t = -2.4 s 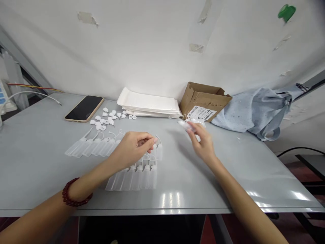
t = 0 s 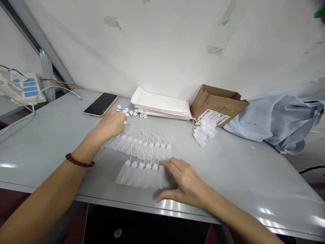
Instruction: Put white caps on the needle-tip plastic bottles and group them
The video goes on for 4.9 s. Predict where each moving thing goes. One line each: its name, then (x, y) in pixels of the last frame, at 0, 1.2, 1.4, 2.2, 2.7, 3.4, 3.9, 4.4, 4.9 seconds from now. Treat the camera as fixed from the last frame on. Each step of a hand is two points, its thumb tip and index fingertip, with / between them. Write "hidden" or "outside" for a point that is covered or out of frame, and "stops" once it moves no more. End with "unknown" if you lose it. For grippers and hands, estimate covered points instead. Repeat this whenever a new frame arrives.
translucent needle-tip bottle: (161, 177) (178, 156) (176, 157) (182, 158) (180, 159) (181, 161) (182, 161) (183, 161) (185, 161)
white needle cap: hidden (172, 144) (174, 145) (174, 155) (173, 156) (176, 158) stops
left hand: (126, 124)/(127, 125) (175, 147)/(173, 146) (175, 147)/(176, 145) (176, 157)/(176, 157) (176, 159)/(175, 159) (177, 159)/(179, 160) (180, 159)/(176, 162) (177, 160)/(180, 159) (179, 162)/(180, 161)
right hand: (156, 206)/(160, 166) (176, 166)/(178, 146) (176, 168)/(176, 145) (183, 165)/(174, 150) (175, 162)/(172, 149) (180, 160)/(177, 167) (180, 161)/(174, 161) (181, 158)/(177, 164) (181, 163)/(180, 155)

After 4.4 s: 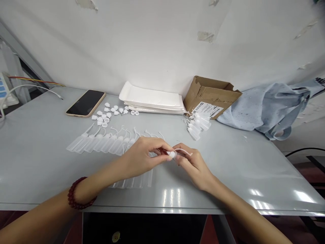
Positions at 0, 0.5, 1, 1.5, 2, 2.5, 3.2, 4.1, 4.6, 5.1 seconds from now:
translucent needle-tip bottle: (178, 157) (180, 157) (181, 156) (179, 160) (180, 158) (182, 159) (177, 159) (179, 161) (180, 166) (183, 162)
white needle cap: (172, 155) (172, 156) (173, 154) (173, 159) (173, 155) (174, 157) (174, 159) (174, 164) (175, 166) (176, 163)
left hand: (171, 157)/(175, 155) (173, 159)/(175, 157) (175, 156)/(172, 155) (172, 160)/(176, 164) (174, 161)/(176, 155) (170, 159)/(176, 159) (173, 164)/(175, 163) (178, 162)/(174, 172) (173, 170)/(174, 170) (180, 167)/(173, 177)
right hand: (176, 154)/(173, 160) (176, 160)/(175, 151) (177, 159)/(178, 149) (177, 158)/(175, 149) (177, 158)/(177, 150) (180, 161)/(179, 154) (180, 153)/(175, 157) (181, 161)/(174, 152) (177, 153)/(171, 155) (181, 164)/(173, 159)

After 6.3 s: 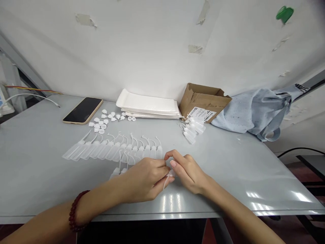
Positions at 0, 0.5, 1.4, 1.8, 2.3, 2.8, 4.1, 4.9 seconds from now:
translucent needle-tip bottle: (171, 167) (176, 158) (202, 136) (203, 137) (201, 142) stops
translucent needle-tip bottle: (159, 152) (159, 152) (159, 152) (159, 152) (159, 152) (159, 152) (169, 156) (171, 154)
white needle cap: (171, 174) (173, 161) hidden hidden (197, 137) stops
white needle cap: hidden hidden hidden hidden hidden (129, 132) (164, 144) (164, 147)
left hand: (170, 177)/(167, 182) (165, 163)/(168, 163) (111, 119)/(113, 116) (104, 122)/(100, 123) (109, 128)/(98, 133) (132, 131)/(122, 137) (165, 143)/(166, 146) (164, 147)/(164, 148)
right hand: (170, 160)/(164, 163) (175, 149)/(169, 157) (198, 134)/(198, 132) (198, 133)/(199, 132) (163, 163)/(161, 161) (153, 169)/(157, 144) (164, 159)/(161, 147) (166, 157)/(164, 150)

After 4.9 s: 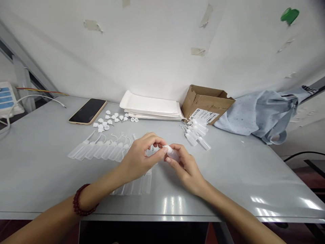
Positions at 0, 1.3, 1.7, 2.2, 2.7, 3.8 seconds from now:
translucent needle-tip bottle: (173, 155) (173, 158) (176, 156) (175, 157) (177, 160) (176, 165)
white needle cap: (167, 148) (167, 156) (169, 154) (167, 156) (167, 158) (169, 162)
left hand: (166, 148)/(167, 150) (169, 158)/(172, 158) (170, 154)/(170, 154) (167, 158)/(172, 157) (169, 162)/(170, 161) (170, 166)/(170, 165)
right hand: (168, 158)/(166, 151) (173, 160)/(167, 157) (173, 155)/(169, 156) (173, 156)/(174, 153) (171, 161)/(173, 155) (173, 160)/(173, 156)

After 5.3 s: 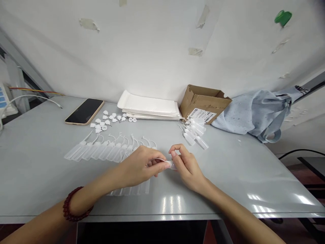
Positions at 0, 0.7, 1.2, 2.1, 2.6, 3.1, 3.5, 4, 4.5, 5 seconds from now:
translucent needle-tip bottle: (174, 165) (175, 166) (174, 166) (204, 135) (202, 136) (200, 138) stops
translucent needle-tip bottle: (145, 187) (145, 187) (145, 187) (145, 187) (145, 187) (145, 187) (143, 182) (147, 181) (170, 156) (169, 159)
white needle cap: hidden hidden hidden hidden hidden hidden (126, 127) (139, 133) (159, 148) (164, 153)
left hand: (171, 164)/(165, 172) (169, 165)/(165, 170) (165, 167)/(165, 170) (110, 120)/(112, 119) (99, 130)/(98, 128) unknown
right hand: (172, 153)/(170, 156) (169, 150)/(169, 159) (167, 150)/(169, 160) (200, 131)/(201, 131) (183, 141)/(186, 135) (163, 165)/(161, 161) (140, 211)/(146, 170) (149, 192)/(148, 166) (167, 159)/(166, 149) (165, 161)/(165, 150)

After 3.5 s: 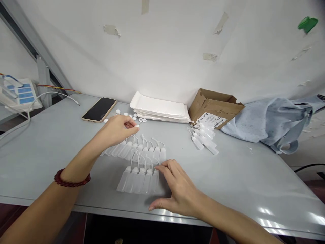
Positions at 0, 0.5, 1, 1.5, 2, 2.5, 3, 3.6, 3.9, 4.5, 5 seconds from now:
translucent needle-tip bottle: (154, 182) (160, 181) (181, 159) (179, 162) (177, 162) (179, 164) (180, 164) (179, 163) (180, 163) (180, 163) (177, 163)
white needle cap: (137, 127) (149, 133) (169, 149) (174, 155) (171, 157) (172, 160) (176, 160) (173, 158) (174, 157) (172, 158) hidden
left hand: (137, 128)/(135, 129) (151, 133)/(149, 135) (171, 151)/(169, 151) (176, 156)/(175, 156) (175, 157)/(172, 158) (171, 161)/(174, 160) (175, 159)/(177, 160) (174, 158)/(175, 157) (172, 159)/(176, 155) (175, 162)/(173, 159) (175, 160)/(170, 164)
right hand: (148, 211)/(154, 170) (157, 193)/(157, 167) (176, 161)/(175, 151) (173, 164)/(174, 152) (173, 164)/(172, 153) (173, 168)/(173, 154) (174, 167)/(171, 153) (174, 166)/(173, 152) (173, 166)/(173, 153) (175, 166)/(173, 153) (175, 164)/(171, 155)

